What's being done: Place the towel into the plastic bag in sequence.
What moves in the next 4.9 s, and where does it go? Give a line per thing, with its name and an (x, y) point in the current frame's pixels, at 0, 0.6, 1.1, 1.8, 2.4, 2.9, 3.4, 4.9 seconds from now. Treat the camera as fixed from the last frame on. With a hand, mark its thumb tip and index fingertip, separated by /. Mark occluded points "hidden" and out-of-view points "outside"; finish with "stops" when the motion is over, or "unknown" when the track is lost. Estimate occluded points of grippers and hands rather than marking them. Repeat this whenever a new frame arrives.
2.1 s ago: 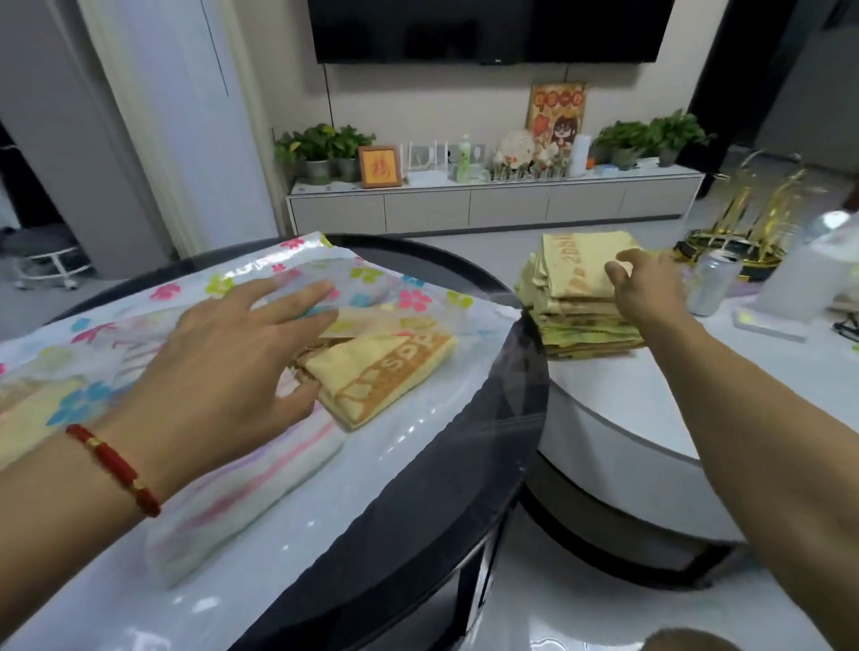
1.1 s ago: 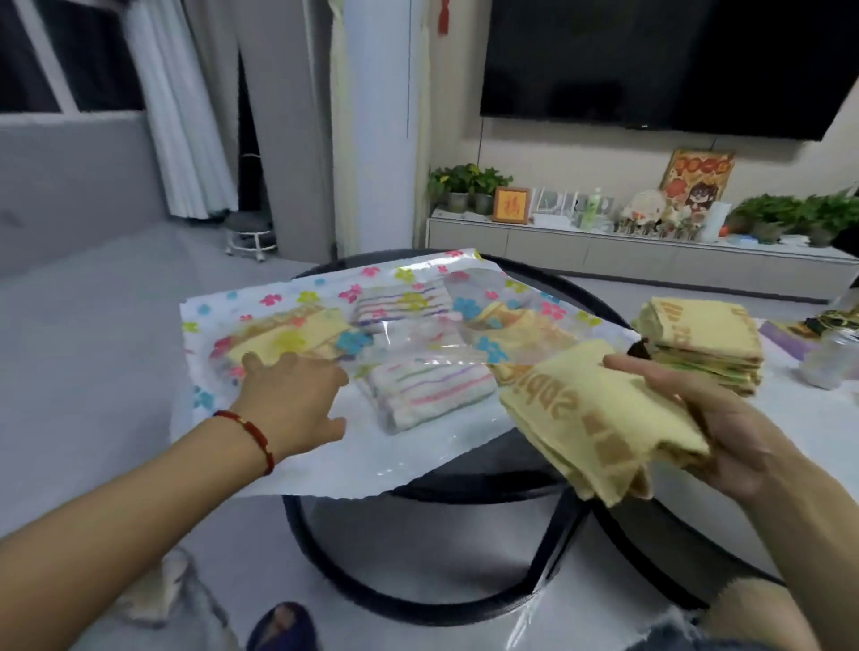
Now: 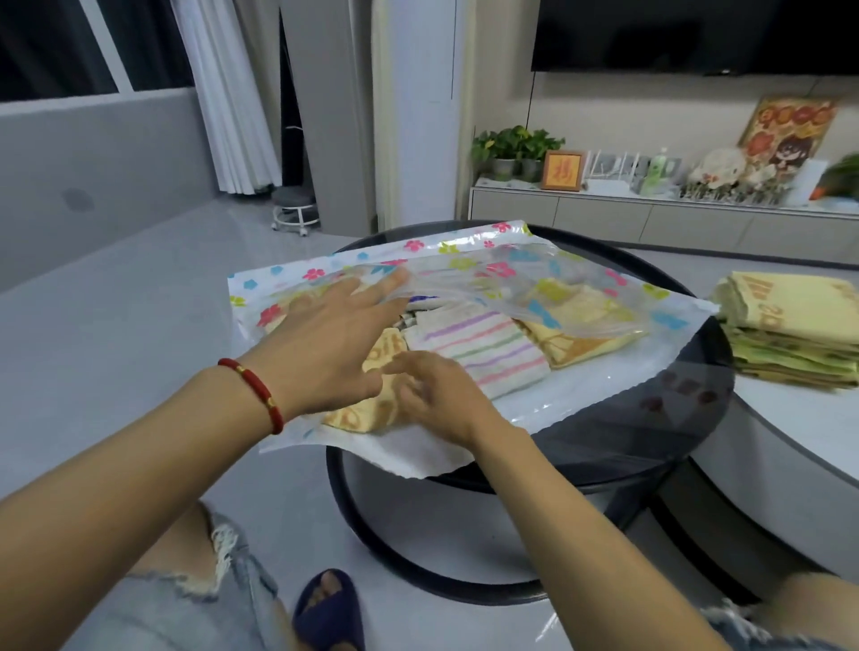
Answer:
clear floral plastic bag: (450, 336) (424, 349) (515, 331) (466, 338) (457, 335) (506, 324) (541, 318) (447, 338)
yellow towel with orange lettering: (795, 306) (795, 306) (788, 302) (810, 383) (566, 310) (573, 316) stops
yellow towel with orange lettering: hidden hidden hidden (820, 296) (820, 296) (798, 301) (780, 303) (476, 331)
left hand: (379, 372)/(412, 293) (523, 352)/(553, 332) (586, 298)/(596, 260) (570, 300)/(606, 232) (562, 272)/(600, 198) (616, 303)/(642, 269) (633, 304)/(654, 275) (492, 296)/(516, 230)
right hand: (402, 384)/(388, 372) (647, 381)/(631, 389) (819, 309)/(819, 308) outside/(828, 320) (588, 333)/(591, 308) (823, 329)/(824, 323) (820, 318)/(825, 290) (488, 362)/(490, 340)

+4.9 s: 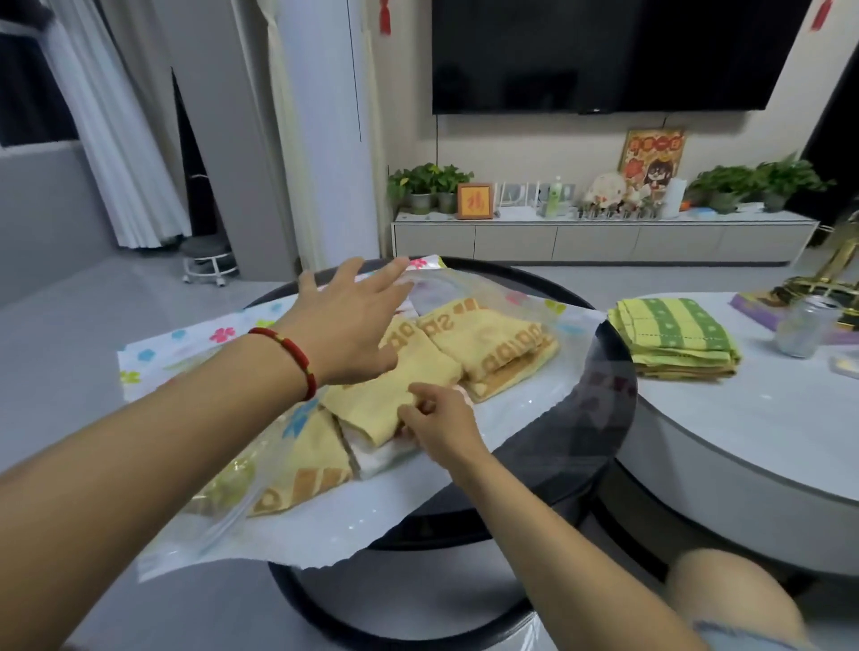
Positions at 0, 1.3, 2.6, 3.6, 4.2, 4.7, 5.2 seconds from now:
clear floral plastic bag: (356, 396) (460, 354) (343, 395) (349, 394) (341, 394) (428, 358) (455, 343)
green and yellow striped towel: (674, 329) (656, 324) (342, 425) (240, 385) stops
mustard brown towel: hidden hidden (679, 348) (679, 348) (679, 348) (661, 333) (666, 329)
left hand: (396, 347)/(413, 278) (503, 366)/(505, 341) (249, 459)/(280, 310) (379, 408)/(408, 343) (461, 372)/(489, 339) (535, 335)/(557, 302) (530, 338)/(524, 330)
right hand: (408, 409)/(410, 384) (668, 330)/(679, 308) (347, 394)/(332, 365) (392, 434)/(376, 400) (551, 400)/(534, 397) (681, 338)/(672, 331) (680, 315)/(681, 308)

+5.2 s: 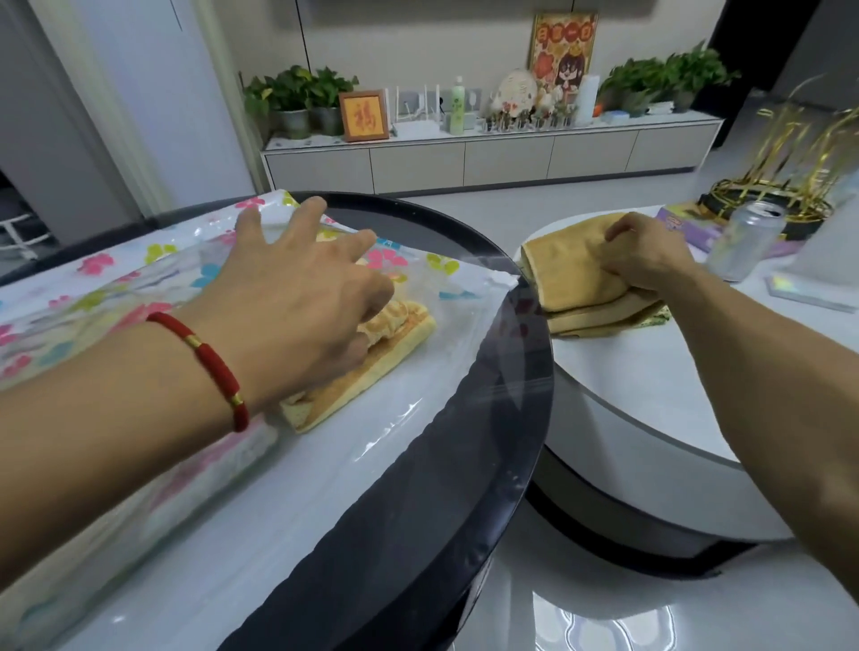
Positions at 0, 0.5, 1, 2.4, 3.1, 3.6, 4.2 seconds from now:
clear floral plastic bag: (215, 369) outside outside (182, 413) outside outside outside
mustard brown towel: (588, 273) (714, 410) (90, 324) hidden (198, 340) stops
green and yellow striped towel: hidden hidden hidden (597, 319) (392, 628) outside outside
left hand: (371, 331)/(359, 318) (106, 533)/(130, 401) outside (366, 346)/(382, 282) outside outside outside
right hand: (604, 248)/(604, 237) (742, 299)/(687, 261) (177, 351)/(178, 318) (610, 337)/(613, 304) (495, 647)/(429, 426) outside (214, 629)/(281, 614)

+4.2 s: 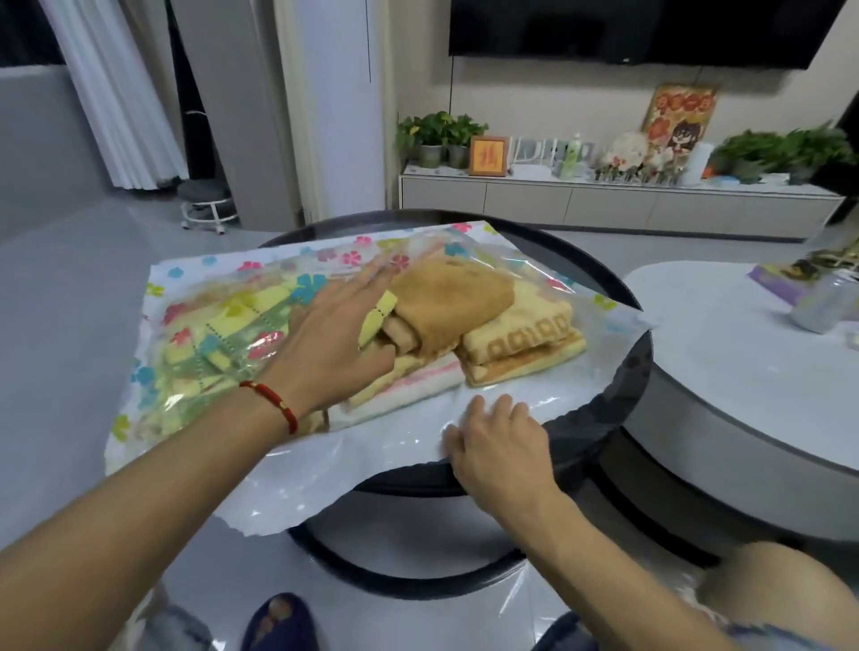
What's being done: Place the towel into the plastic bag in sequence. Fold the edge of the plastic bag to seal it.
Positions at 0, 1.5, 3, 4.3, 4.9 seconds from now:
clear floral plastic bag: (356, 349) (368, 337) (410, 334) (412, 335) (397, 338)
left hand: (394, 352)/(397, 262) (370, 412)/(382, 371) (644, 402)/(644, 403) (575, 402)/(555, 405) (527, 407)/(524, 398)
right hand: (461, 421)/(485, 432) (457, 421)/(456, 389) (646, 383)/(636, 385) (657, 391)/(664, 402) (644, 388)/(651, 369)

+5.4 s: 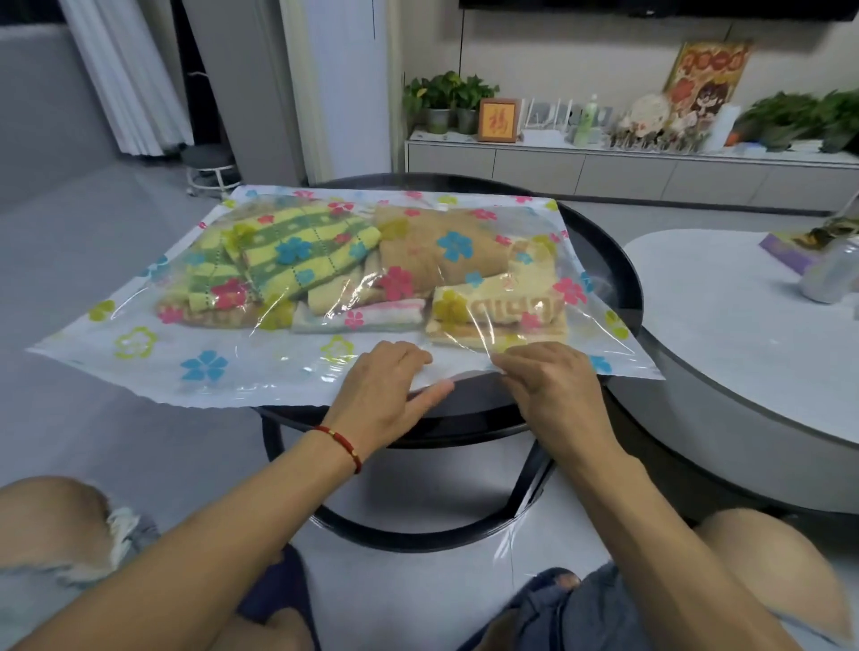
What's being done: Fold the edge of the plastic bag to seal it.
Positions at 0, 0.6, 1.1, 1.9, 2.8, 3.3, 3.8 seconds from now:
clear floral plastic bag: (369, 289) (368, 290) (368, 289) (358, 288) (352, 288) (353, 295) (364, 294)
left hand: (439, 376)/(427, 368) (424, 374)/(415, 375) (520, 396)/(512, 368) (385, 374)/(387, 371) (213, 379)/(216, 368) (56, 395)/(62, 382) (74, 405)/(87, 374)
right hand: (506, 379)/(503, 375) (504, 386)/(498, 373) (537, 381)/(534, 374) (422, 380)/(419, 362) (316, 383)/(294, 381) (320, 400)/(306, 392) (298, 403)/(297, 389)

